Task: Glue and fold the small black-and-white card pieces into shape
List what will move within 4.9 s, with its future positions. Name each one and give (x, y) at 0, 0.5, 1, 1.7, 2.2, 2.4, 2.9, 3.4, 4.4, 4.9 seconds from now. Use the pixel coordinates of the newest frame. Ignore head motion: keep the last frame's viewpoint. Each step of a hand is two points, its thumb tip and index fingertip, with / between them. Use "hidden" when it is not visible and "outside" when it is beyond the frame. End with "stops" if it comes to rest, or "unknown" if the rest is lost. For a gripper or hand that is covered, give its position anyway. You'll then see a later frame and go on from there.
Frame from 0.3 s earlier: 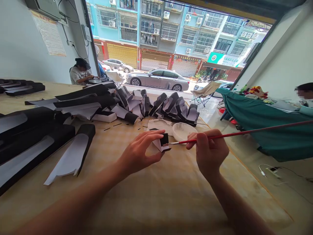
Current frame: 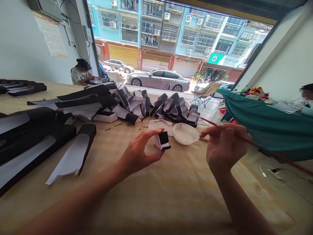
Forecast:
long red glue brush: (242, 140) (191, 167) (189, 169) (196, 175) (195, 176) (196, 175) (198, 173) (197, 171) (202, 174) (209, 175)
left hand: (161, 150)/(162, 132) (162, 150)/(165, 135) (162, 152)/(166, 138) (162, 153)/(168, 139) (163, 153)/(167, 141) (164, 154)/(169, 142) (165, 155)/(170, 143) (164, 152)/(164, 134) (162, 150)/(166, 137) (163, 152)/(167, 140)
right hand: (221, 129)/(214, 131) (171, 146)/(173, 145) (169, 145)/(172, 147) (167, 146)/(174, 148) (167, 147)/(179, 149) (167, 147)/(181, 150) (166, 148)/(181, 151) (166, 149)/(179, 148) (169, 146)/(170, 148) (169, 146)/(171, 150)

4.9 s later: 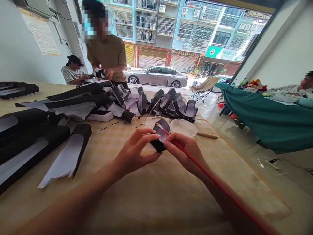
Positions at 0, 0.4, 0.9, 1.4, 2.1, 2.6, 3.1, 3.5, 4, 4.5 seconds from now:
long red glue brush: (204, 171) (205, 175) (197, 169) (200, 173) (195, 173) (199, 174) (193, 171) (200, 172) (200, 169) (201, 169)
right hand: (164, 143)/(167, 147) (165, 145)/(167, 149) (166, 144)/(166, 146) (166, 142)/(169, 147) (165, 146)/(170, 151) (164, 144)/(168, 149) (163, 150)/(166, 147) (163, 145)/(166, 148) stops

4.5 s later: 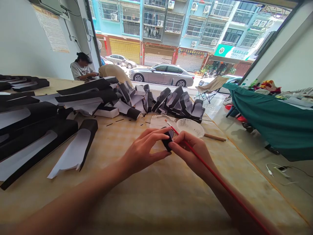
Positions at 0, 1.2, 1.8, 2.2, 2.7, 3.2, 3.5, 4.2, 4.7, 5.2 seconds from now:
long red glue brush: (211, 171) (223, 144) (228, 141) (227, 140) (231, 139) (265, 122) (218, 144) (202, 135) stops
left hand: (169, 152)/(170, 139) (167, 154)/(171, 144) (166, 154)/(171, 144) (166, 153)/(171, 143) (166, 154)/(171, 143) (166, 153)/(172, 142) (166, 150)/(172, 139) (169, 154)/(172, 141) (164, 148)/(174, 140) (166, 149)/(174, 140)
right hand: (169, 143)/(174, 147) (204, 135)/(197, 145) (209, 132)/(202, 142) (207, 131)/(202, 141) (213, 128)/(205, 138) (248, 114)/(235, 115) (217, 131)/(212, 127) (173, 147)/(176, 149) stops

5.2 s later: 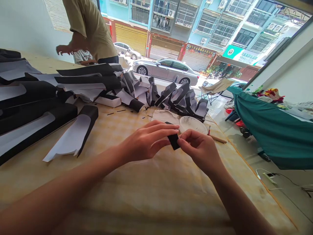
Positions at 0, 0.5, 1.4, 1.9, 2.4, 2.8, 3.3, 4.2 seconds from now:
black-and-white folded card piece: (173, 138) (173, 137) (173, 134) (191, 110) (204, 107) (198, 108) (170, 121) (170, 125)
white wiping cloth: (165, 117) (165, 117) (165, 117) (165, 117) (169, 116) (166, 116) (150, 120) (149, 119)
left hand: (170, 143)/(180, 134) (170, 144)/(181, 135) (169, 143)/(181, 134) (153, 127)/(159, 121) (160, 121)/(159, 115) (154, 114)/(152, 116) (137, 121)/(141, 123) (162, 141)/(173, 124)
right hand: (176, 140)/(180, 144) (175, 140)/(181, 140) (175, 138)/(181, 137) (206, 121)/(210, 116) (216, 113)/(218, 111) (207, 116)/(207, 113) (170, 135)/(172, 129) (170, 138)/(171, 129)

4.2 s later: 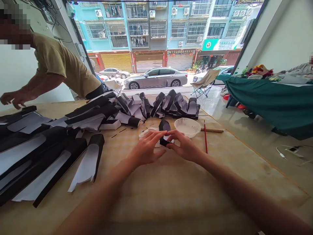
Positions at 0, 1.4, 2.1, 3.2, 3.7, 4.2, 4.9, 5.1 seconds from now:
black-and-white folded card piece: (164, 133) (164, 137) (164, 134) (159, 132) (160, 130) (165, 133) (167, 137) (168, 138)
white wiping cloth: (146, 133) (146, 133) (149, 142) (143, 142) stops
left hand: (162, 148)/(166, 132) (170, 147)/(168, 136) (147, 143)/(145, 144) (166, 145)/(162, 144) (167, 140)/(167, 142) (168, 144)/(168, 148) (172, 147)/(166, 127) (173, 150)/(167, 129)
right hand: (168, 144)/(166, 136) (170, 141)/(169, 134) (171, 139)/(172, 134) (170, 139)/(170, 138) (170, 139)/(169, 141) (172, 139)/(170, 140) (172, 141)/(171, 146) (171, 139)/(170, 145)

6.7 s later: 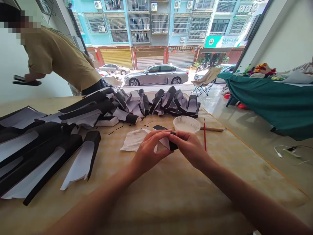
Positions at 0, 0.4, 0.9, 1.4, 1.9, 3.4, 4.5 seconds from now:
black-and-white folded card piece: (167, 140) (167, 139) (167, 137) (170, 139) (167, 139) (158, 130) (157, 129)
left hand: (170, 149)/(171, 134) (168, 148)/(171, 132) (167, 150)/(161, 129) (169, 149)/(170, 134) (166, 148)/(169, 129) (166, 136)/(163, 142) (166, 145)/(165, 150)
right hand: (169, 135)/(168, 142) (170, 133)/(167, 139) (186, 123)/(182, 132) (174, 132)/(173, 139) (171, 132)/(171, 135) (168, 137)/(168, 138) (168, 139)/(169, 141)

